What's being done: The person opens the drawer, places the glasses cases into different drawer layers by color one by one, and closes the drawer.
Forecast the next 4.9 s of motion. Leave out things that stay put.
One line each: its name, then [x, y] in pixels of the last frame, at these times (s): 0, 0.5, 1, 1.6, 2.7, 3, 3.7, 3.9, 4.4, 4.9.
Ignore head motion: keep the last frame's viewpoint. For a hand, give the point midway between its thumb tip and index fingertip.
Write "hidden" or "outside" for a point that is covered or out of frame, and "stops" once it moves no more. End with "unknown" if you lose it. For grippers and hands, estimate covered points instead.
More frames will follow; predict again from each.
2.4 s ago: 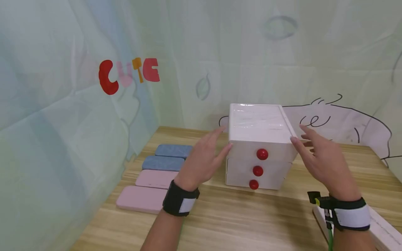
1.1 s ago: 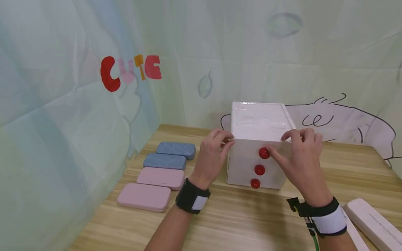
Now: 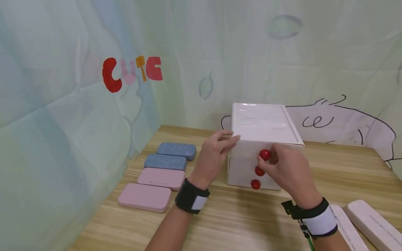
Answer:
white drawer with red knob: [264, 149] [264, 150] [265, 152] [265, 156] [266, 160] [266, 161] [267, 164] [267, 165] [268, 166] [269, 168]
left hand: [230, 141] [230, 143] [229, 147] [228, 152] [228, 157] [228, 161] [228, 165] [228, 165] [228, 169] [229, 173]
right hand: [255, 155] [256, 159] [256, 163] [257, 168] [258, 176] [259, 179] [262, 183] [262, 184] [262, 190] [263, 193]

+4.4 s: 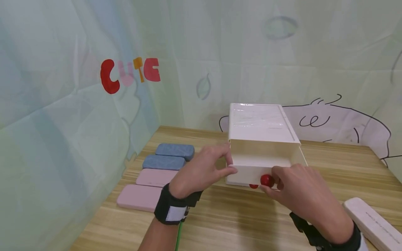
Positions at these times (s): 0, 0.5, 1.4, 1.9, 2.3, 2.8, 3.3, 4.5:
left hand: [225, 169] [227, 172] [229, 176] [233, 166] [220, 155] [189, 165] [165, 176] [143, 192]
right hand: [259, 189] [260, 191] [262, 196] stops

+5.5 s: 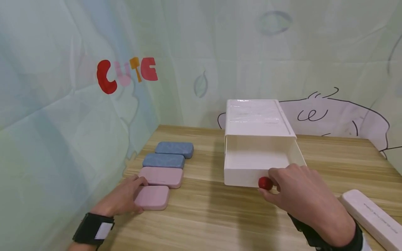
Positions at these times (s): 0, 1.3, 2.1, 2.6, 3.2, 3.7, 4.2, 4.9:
pink glasses case: [144, 197] [153, 191] [160, 186] [165, 186] hidden hidden hidden [233, 156]
left hand: [141, 198] [147, 191] [154, 183] [160, 181] [168, 173] [183, 166] [190, 159] [212, 153]

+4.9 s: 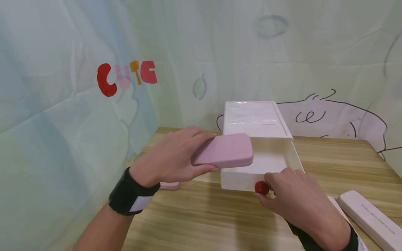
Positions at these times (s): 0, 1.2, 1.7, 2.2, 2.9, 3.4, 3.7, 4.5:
white drawer with red knob: [260, 167] [259, 172] [258, 176] [257, 175] stops
pink glasses case: [215, 152] [252, 153] [258, 157] [263, 155] [262, 159] [261, 161] [259, 161] [259, 158]
left hand: [209, 153] [244, 154] [249, 158] [253, 157] [253, 161] [251, 162] [250, 163] [244, 161]

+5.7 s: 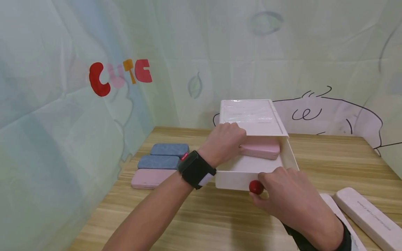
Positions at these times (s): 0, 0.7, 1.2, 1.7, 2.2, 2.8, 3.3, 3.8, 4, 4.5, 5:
left hand: [234, 142] [231, 138] [229, 143] [230, 154] [204, 136] [164, 151] [160, 162] [159, 171] [159, 173] stops

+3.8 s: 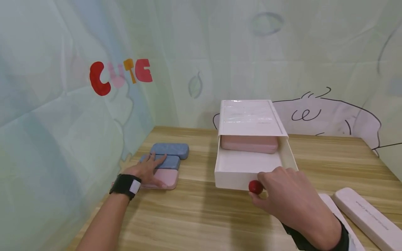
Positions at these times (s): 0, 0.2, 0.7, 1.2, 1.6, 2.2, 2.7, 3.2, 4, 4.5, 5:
pink glasses case: [158, 178] [158, 178] [158, 178] [158, 178] [157, 181] [156, 184] [155, 186] [154, 187] [158, 179] hidden [177, 172]
left hand: [159, 171] [159, 173] [161, 175] [161, 175] [161, 176] [159, 180] [154, 183] [154, 183] [158, 173] [159, 163] [169, 162]

